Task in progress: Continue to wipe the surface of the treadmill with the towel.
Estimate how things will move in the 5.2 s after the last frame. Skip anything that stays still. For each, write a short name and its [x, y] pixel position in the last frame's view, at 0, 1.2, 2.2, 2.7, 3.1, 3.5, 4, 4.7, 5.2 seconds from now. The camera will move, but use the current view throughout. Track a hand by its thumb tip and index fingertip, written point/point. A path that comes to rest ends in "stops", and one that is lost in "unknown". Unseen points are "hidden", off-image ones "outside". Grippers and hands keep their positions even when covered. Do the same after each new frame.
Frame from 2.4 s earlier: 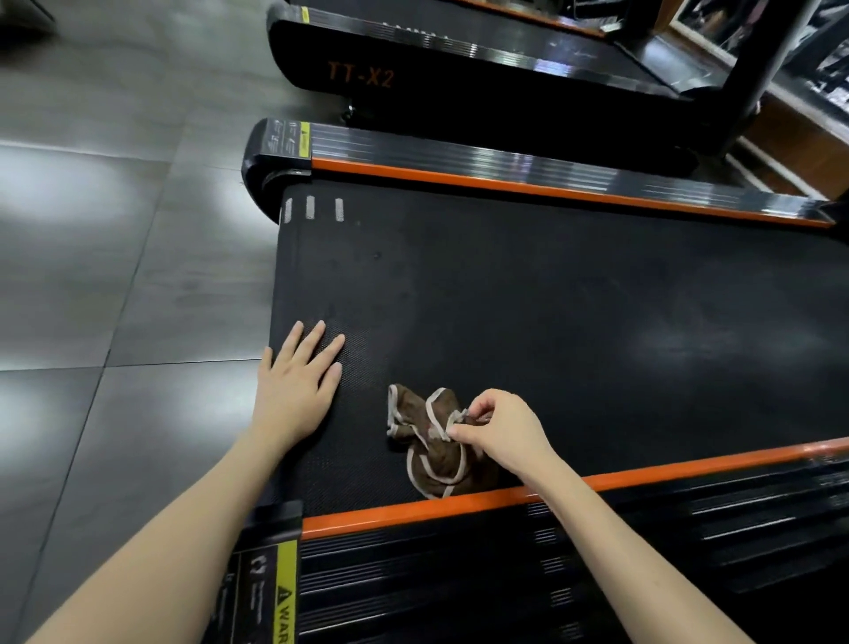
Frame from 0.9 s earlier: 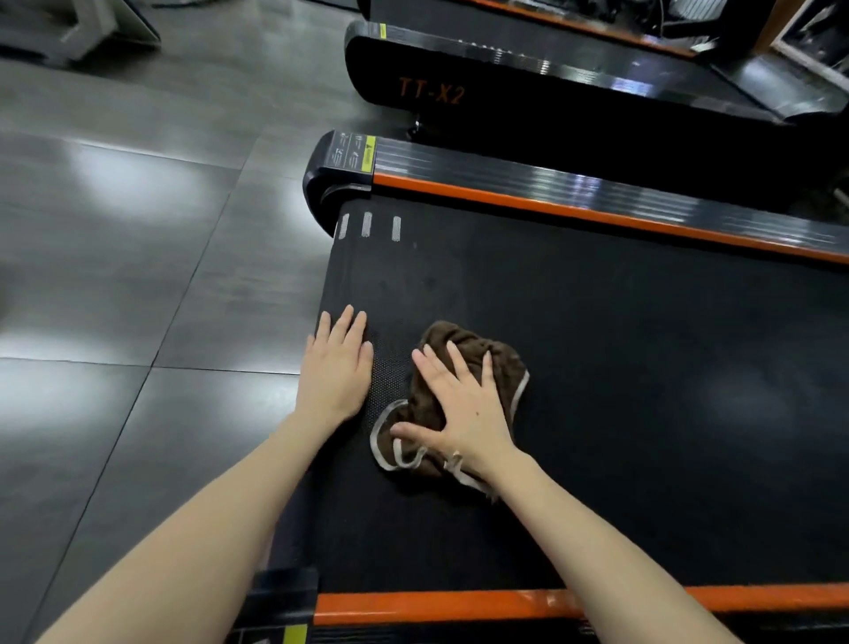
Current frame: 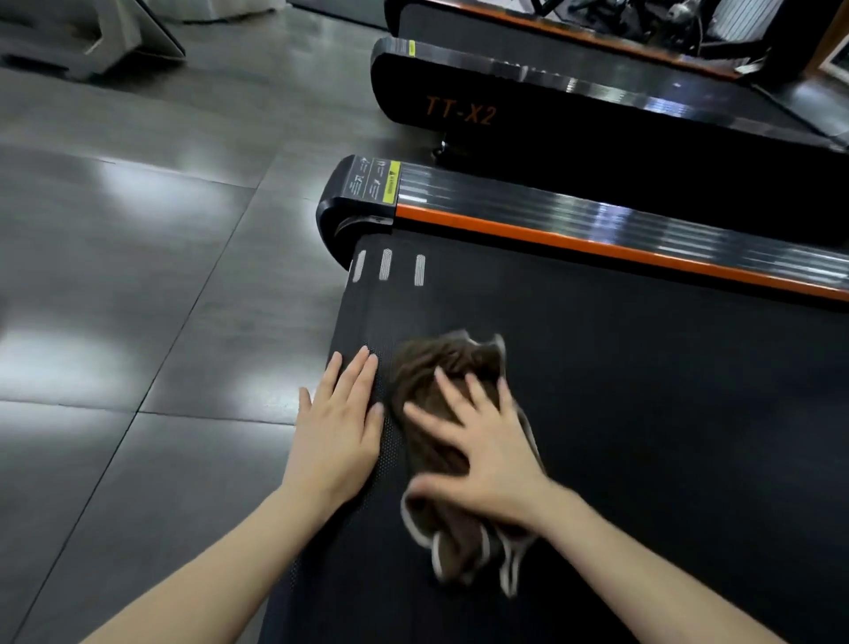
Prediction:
brown towel with white trim: [462, 451] [504, 459] [475, 427] [458, 348] [467, 321] [464, 273] [527, 264] [419, 342] [404, 422]
left hand: [380, 399]/[374, 351] [372, 394]/[371, 351] [377, 394]/[372, 351] [374, 398]/[374, 351] [374, 396]/[374, 348] [373, 397]/[373, 348] [371, 396]/[372, 347] [352, 395]/[344, 347] [284, 525]/[317, 490]
right hand: [410, 478]/[401, 397] [482, 450]/[484, 444] [404, 508]/[404, 429] [464, 366]/[443, 335] [444, 349]/[432, 323] [429, 262]/[428, 253] [513, 270]/[498, 257] [382, 357]/[366, 345] [372, 437]/[353, 414]

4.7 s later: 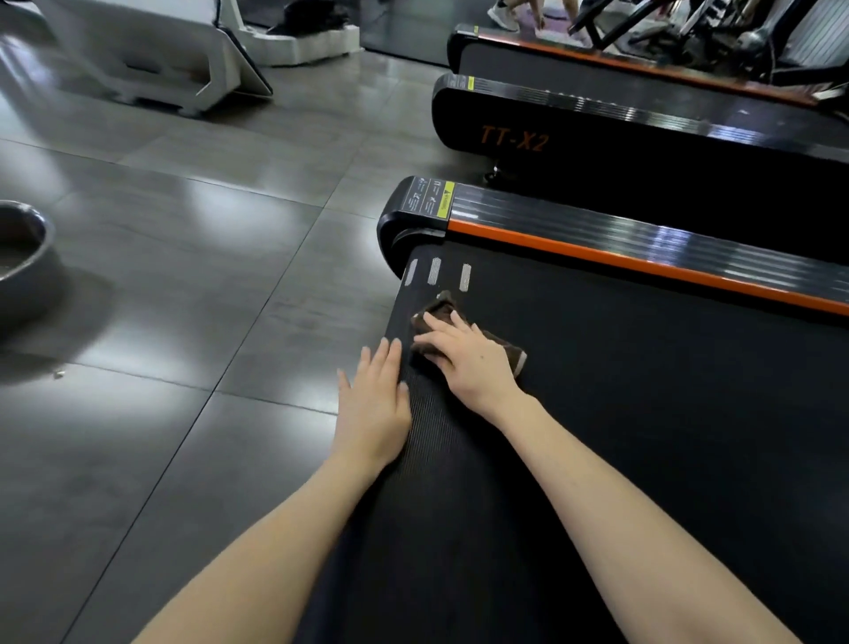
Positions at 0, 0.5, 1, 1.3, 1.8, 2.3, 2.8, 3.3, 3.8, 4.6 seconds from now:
brown towel with white trim: [462, 337] [445, 405] outside outside [498, 633] [490, 623] [471, 609] [434, 367] [399, 377] [412, 503]
left hand: [400, 379]/[395, 337] [337, 478]/[366, 454] [335, 478]/[356, 443] [415, 481]/[422, 437] [427, 527]/[436, 479] [416, 519]/[434, 475] [406, 517]/[427, 470] [331, 374]/[354, 372] [327, 330]/[348, 323] [383, 349]/[392, 342]
right hand: [428, 348]/[415, 338] [416, 415]/[400, 395] outside outside/[566, 598] outside/[471, 588] outside/[454, 586] outside/[444, 579] [414, 361]/[442, 336] [363, 383]/[398, 346] [383, 519]/[417, 471]

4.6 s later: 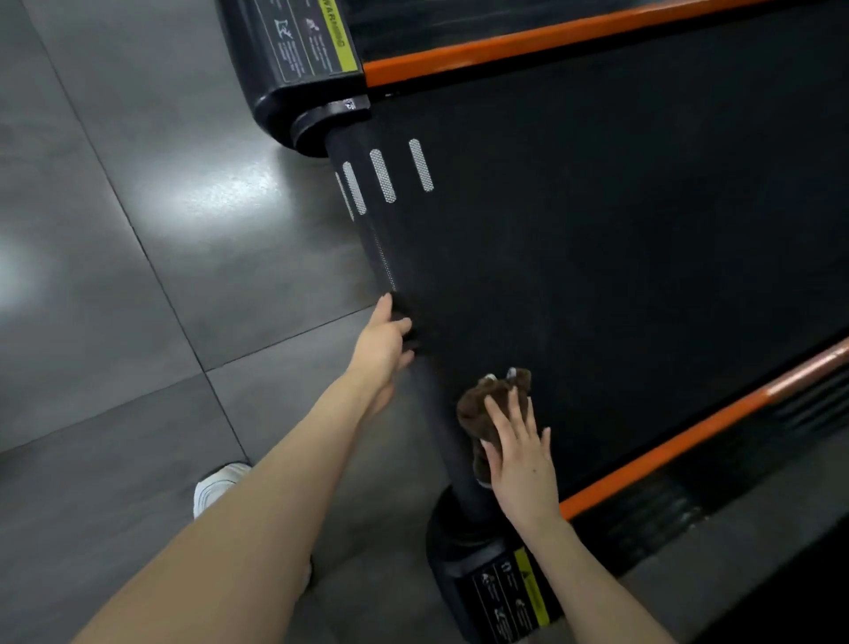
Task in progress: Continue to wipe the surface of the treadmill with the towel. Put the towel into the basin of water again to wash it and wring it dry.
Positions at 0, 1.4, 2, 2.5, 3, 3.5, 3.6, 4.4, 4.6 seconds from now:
brown towel with white trim: [495, 418] outside outside outside outside outside outside outside outside
left hand: [409, 326]/[394, 292] outside outside outside outside outside outside outside outside
right hand: [483, 438]/[484, 393] outside outside outside outside outside outside outside outside

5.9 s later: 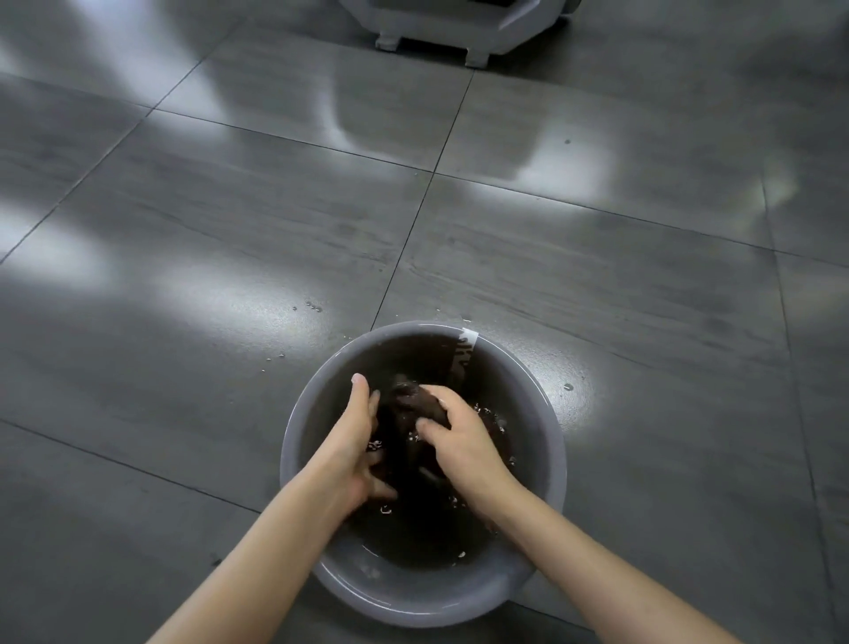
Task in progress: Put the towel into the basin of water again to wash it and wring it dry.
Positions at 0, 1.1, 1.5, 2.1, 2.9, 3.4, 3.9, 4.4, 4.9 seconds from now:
brown towel with white trim: [411, 432] [403, 443] [415, 422] [397, 421] [417, 416] [408, 445] [416, 436] [410, 417] [406, 422]
left hand: [362, 370]/[403, 388] [355, 369]/[375, 385] [369, 344]/[399, 344] [407, 356]/[395, 351] [397, 345]/[428, 345] [386, 380]/[408, 405] [393, 358]/[404, 379] [386, 347]/[427, 375] [379, 371]/[399, 397]
right hand: [415, 417]/[402, 386] [431, 460]/[445, 424] [418, 420]/[401, 385] [438, 414]/[424, 388] [432, 382]/[414, 407] [417, 407]/[410, 433] [448, 378]/[402, 381] [437, 360]/[387, 386] [422, 373]/[393, 422]

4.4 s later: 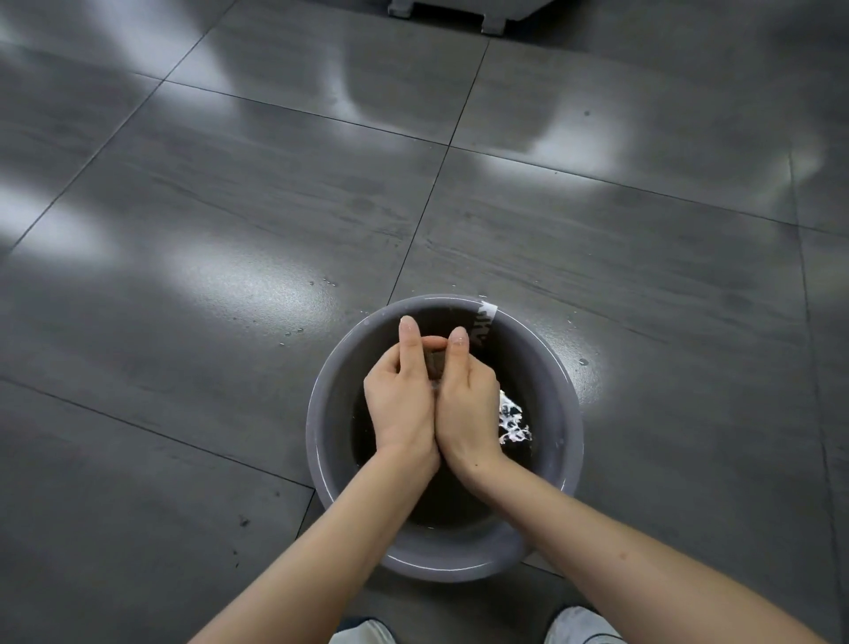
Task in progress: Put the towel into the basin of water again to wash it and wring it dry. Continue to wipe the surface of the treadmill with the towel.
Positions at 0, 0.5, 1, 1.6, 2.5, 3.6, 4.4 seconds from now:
brown towel with white trim: [434, 385] [429, 391] [445, 373] [451, 389] hidden outside outside
left hand: [410, 318]/[451, 345] [401, 342]/[422, 367] [428, 319]/[459, 335] [449, 323]/[456, 338] unknown
right hand: [461, 331]/[411, 355] [445, 343]/[417, 390] [452, 329]/[417, 338] [450, 346]/[447, 337] unknown

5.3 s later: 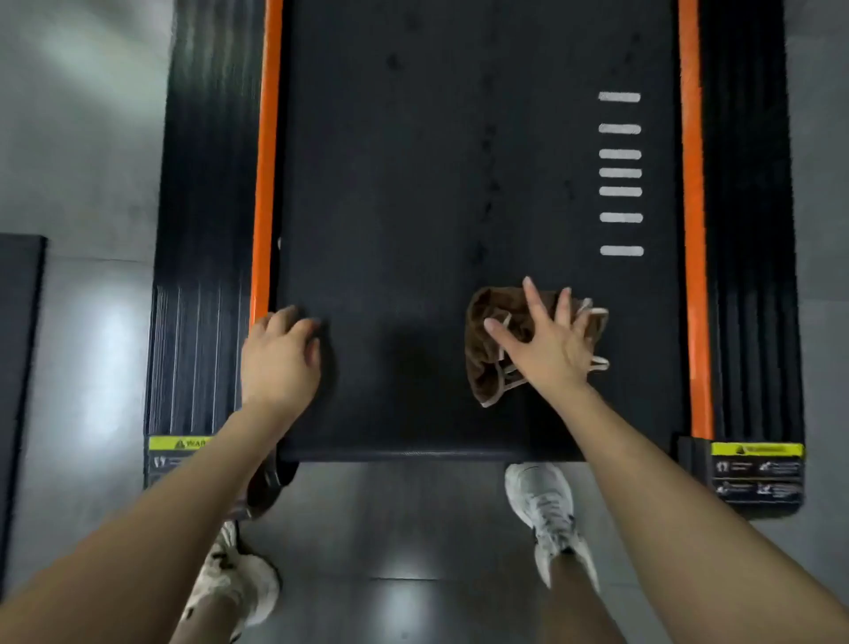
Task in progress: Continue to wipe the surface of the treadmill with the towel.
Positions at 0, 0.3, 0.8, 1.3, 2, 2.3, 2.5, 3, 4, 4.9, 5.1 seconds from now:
brown towel with white trim: [524, 341] [483, 345] [507, 330] [392, 384] [492, 387] [513, 378] [592, 348] [462, 350] [366, 387] [318, 345] [332, 302]
left hand: [307, 339]/[309, 328] [284, 330]/[294, 304] [330, 281]/[340, 251] [385, 287]/[401, 257] [407, 303]/[421, 267] [406, 303]/[419, 266] [407, 302]/[420, 266] [404, 304]/[419, 266] [353, 274]/[372, 248] [275, 253]/[285, 215] [277, 252]/[286, 216]
right hand: [489, 320]/[527, 278] [427, 338]/[465, 311] [470, 336]/[484, 307] [349, 402]/[357, 371] [463, 380]/[502, 346] [497, 374]/[496, 351] [590, 323]/[599, 304] [442, 366]/[429, 329] [339, 408]/[325, 371] [294, 364]/[271, 327] [313, 312]/[286, 276]

